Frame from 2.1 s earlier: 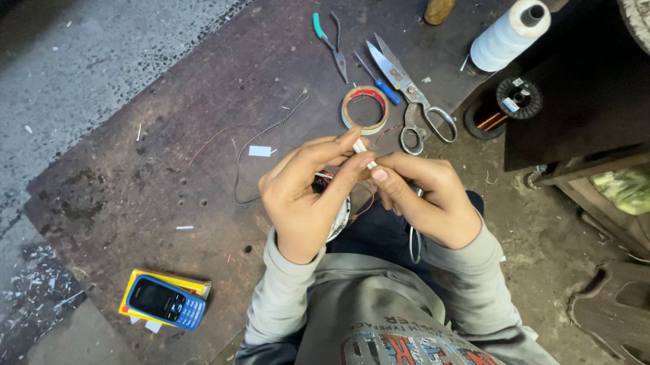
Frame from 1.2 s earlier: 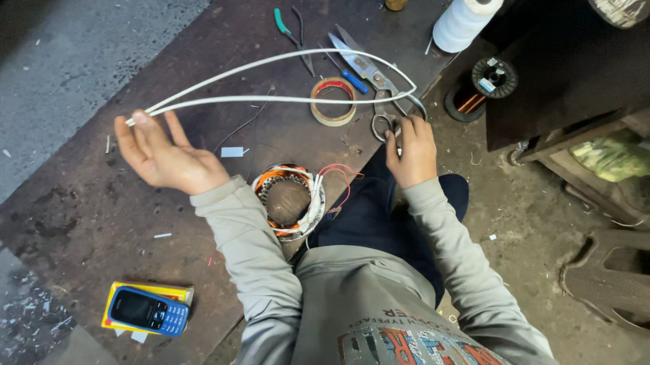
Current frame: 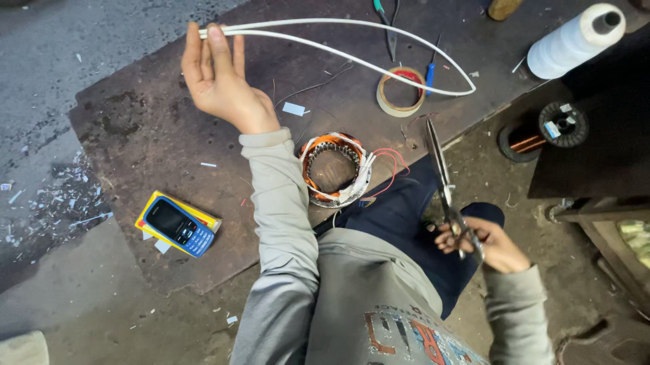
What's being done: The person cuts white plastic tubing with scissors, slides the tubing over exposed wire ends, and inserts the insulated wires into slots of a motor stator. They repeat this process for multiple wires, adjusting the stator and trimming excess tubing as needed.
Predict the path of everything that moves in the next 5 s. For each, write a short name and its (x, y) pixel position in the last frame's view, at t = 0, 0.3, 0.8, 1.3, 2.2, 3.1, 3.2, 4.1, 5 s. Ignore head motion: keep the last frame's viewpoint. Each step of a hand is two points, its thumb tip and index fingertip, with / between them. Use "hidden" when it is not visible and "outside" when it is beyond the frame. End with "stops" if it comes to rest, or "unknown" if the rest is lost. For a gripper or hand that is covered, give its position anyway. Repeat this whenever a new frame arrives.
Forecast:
long white plastic tubing: (474, 90) (480, 100) (535, 113) (530, 115) (544, 106) (548, 101) (548, 101) (526, 103) (526, 103)
large metal scissors: (448, 198) (437, 228) (345, 161) (320, 116) (325, 118) (325, 121) (325, 121) (315, 124) (434, 63)
thin black wire: (305, 89) (305, 89) (305, 89) (305, 89) (305, 89) (305, 89) (305, 89) (305, 89) (323, 77)
left hand: (215, 38)/(193, 27) (218, 36)/(195, 22) (268, 42)/(244, 26) (264, 51)/(245, 41) (273, 58)/(255, 49) (275, 54)/(258, 45) (274, 55)/(257, 45) (234, 66)/(216, 51) (316, 93)/(306, 81)
right hand: (458, 245)/(448, 230) (435, 259)/(430, 257) (376, 191)/(339, 212) (321, 156)/(303, 139) (323, 162)/(306, 132) (325, 172)/(311, 145) (323, 172)/(315, 157) (313, 160)/(310, 171) (430, 110)/(451, 93)

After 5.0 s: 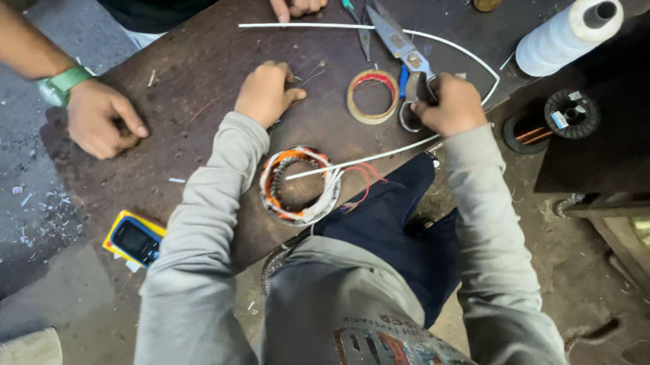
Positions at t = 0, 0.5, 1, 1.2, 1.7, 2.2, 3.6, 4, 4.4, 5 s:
large metal scissors: (413, 61) (400, 66) stops
short white tubing piece: hidden hidden (238, 202) (196, 162) (186, 146) (195, 150) (204, 153) (217, 152) (229, 154) (301, 161)
short white tubing piece: hidden hidden hidden hidden (192, 137) (201, 141) (211, 146) (222, 143) (233, 146) (279, 160)
thin black wire: (305, 77) (123, 103) (274, 172) (292, 213) (318, 215) (306, 224) (301, 169) (311, 168) (299, 175) (319, 179)
left hand: (299, 93)/(287, 81) (158, 92)/(156, 88) (282, 186)/(278, 177) (218, 164)/(226, 141) (161, 139)/(153, 96) (169, 142)/(163, 98) (192, 140)/(176, 119) (203, 138)/(192, 116) (216, 142)/(207, 119) (288, 162)/(275, 117)
right hand: (415, 108)/(436, 90) (411, 142)/(419, 140) (288, 214)/(278, 195) (294, 196)/(290, 193) (315, 203)/(317, 201) (305, 215)/(308, 209) (301, 176)/(309, 180) (305, 169)/(305, 170) (287, 161)/(294, 162) (330, 144)/(324, 146)

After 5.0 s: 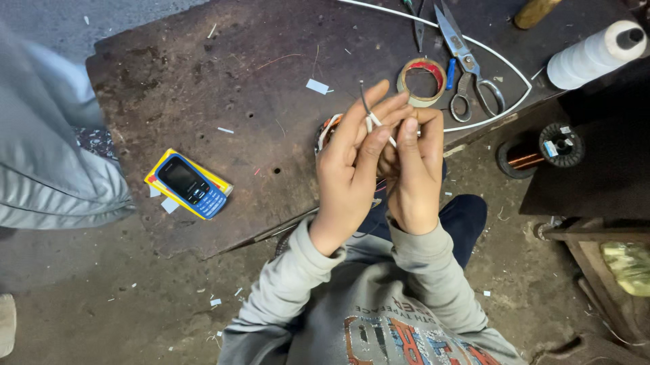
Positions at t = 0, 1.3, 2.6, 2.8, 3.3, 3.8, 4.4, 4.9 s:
short white tubing piece: (384, 132) (361, 186) (365, 185) (370, 187) (411, 174) (423, 182) (448, 175) (440, 174)
short white tubing piece: (369, 126) (304, 90) (327, 97) (340, 102) (377, 110) (394, 128) (441, 141) (446, 153)
thin black wire: (398, 152) (383, 222) (391, 222) (395, 223) (417, 231) (432, 238) (464, 205) (458, 212)
left hand: (381, 128)/(373, 85) (287, 77)/(298, 38) (315, 86)/(325, 55) (339, 95)/(346, 73) (370, 111)/(375, 73) (393, 129)/(392, 107) (432, 138)/(432, 120) (445, 155)/(442, 136)
right hand: (413, 121)/(403, 123) (387, 170)/(385, 178) (395, 170)/(390, 175) (405, 174)/(399, 176) (449, 169)/(425, 176) (470, 179)/(449, 189) (482, 185)/(479, 185) (474, 173)/(462, 173)

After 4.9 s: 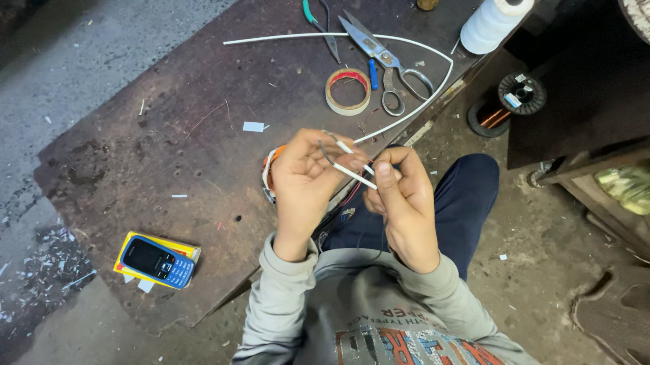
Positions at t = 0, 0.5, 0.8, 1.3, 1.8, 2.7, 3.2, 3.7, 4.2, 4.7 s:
short white tubing piece: (355, 176) (370, 165) (364, 177) (356, 203) hidden hidden hidden hidden hidden hidden
short white tubing piece: (353, 156) (378, 146) (365, 159) (371, 176) hidden hidden hidden hidden hidden hidden
thin black wire: (384, 208) (392, 203) (381, 205) (366, 181) (398, 207) (464, 261) (461, 271) (459, 232) (457, 193) (498, 220)
left hand: (353, 158)/(343, 142) (342, 160)/(345, 121) (346, 153)/(346, 136) (357, 170)/(354, 155) (415, 284)/(417, 278) outside outside (505, 283)/(522, 272) (442, 178)/(436, 159) (471, 237)/(462, 215)
right hand: (384, 166)/(377, 169) (401, 158)/(385, 148) (382, 173)/(366, 164) (380, 180)/(372, 162) (489, 304)/(466, 277) outside (639, 364)/(609, 352) (567, 275)/(556, 265) (467, 192)/(460, 180) (472, 234)/(462, 215)

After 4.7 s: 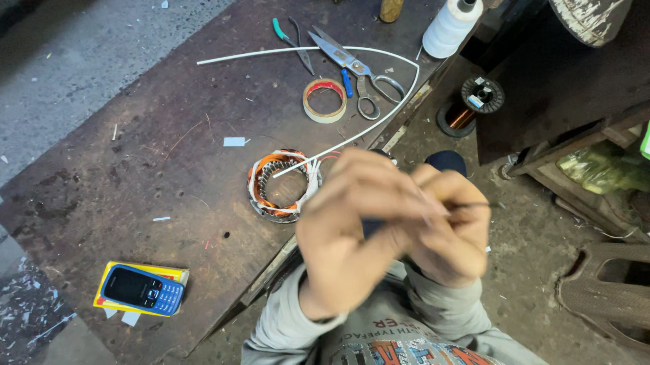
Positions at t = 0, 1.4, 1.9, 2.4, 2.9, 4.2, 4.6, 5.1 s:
thin black wire: (452, 208) (388, 246) (385, 250) (396, 245) (396, 238) (402, 231) (400, 230) (390, 236)
left hand: (429, 228)/(416, 209) (431, 361)/(416, 359) (427, 318)/(416, 306) (362, 252)/(359, 231) (342, 211)/(319, 233) (362, 219)/(355, 215) (362, 218)/(357, 206) (262, 208)/(240, 201)
right hand: (431, 224)/(421, 206) (435, 329)/(479, 321) (477, 332)/(481, 328) (404, 258)/(397, 256) (381, 241)/(383, 239) (395, 227)/(396, 228) (396, 223)/(394, 227) (379, 216)/(378, 220)

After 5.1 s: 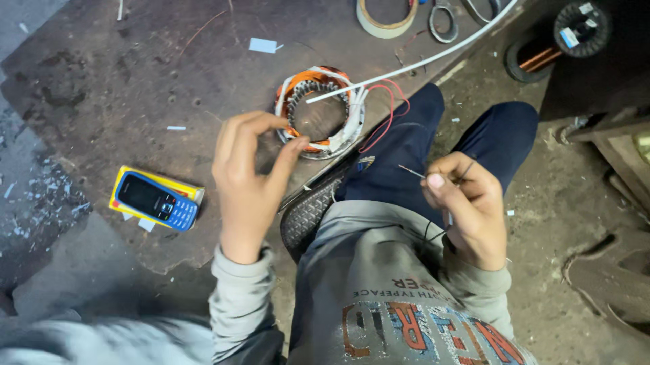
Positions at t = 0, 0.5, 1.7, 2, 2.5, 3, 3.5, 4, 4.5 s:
short white tubing piece: hidden (409, 200) hidden hidden hidden hidden (358, 208) (358, 202) (351, 184)
thin black wire: (439, 203) (406, 218) (359, 186) (345, 187) (342, 187) (343, 185) (351, 185) (346, 187) (331, 167)
motor stator with copper windings: (319, 113) (313, 116) (325, 96) stops
left hand: (301, 140)/(278, 126) (323, 169)/(310, 149) (312, 190)/(305, 181) (299, 192)/(293, 186) (298, 205)/(294, 195) (302, 204)/(298, 189) (307, 183)/(299, 180) (299, 181)/(296, 172) (286, 163)/(285, 154)
right hand: (433, 177)/(430, 181) (400, 161)/(398, 170) (337, 182)/(341, 181) (329, 183)/(332, 184) (323, 181)/(328, 183) (323, 182)/(327, 184) (320, 181)/(318, 178) (312, 183)/(311, 180) (308, 173)/(305, 168)

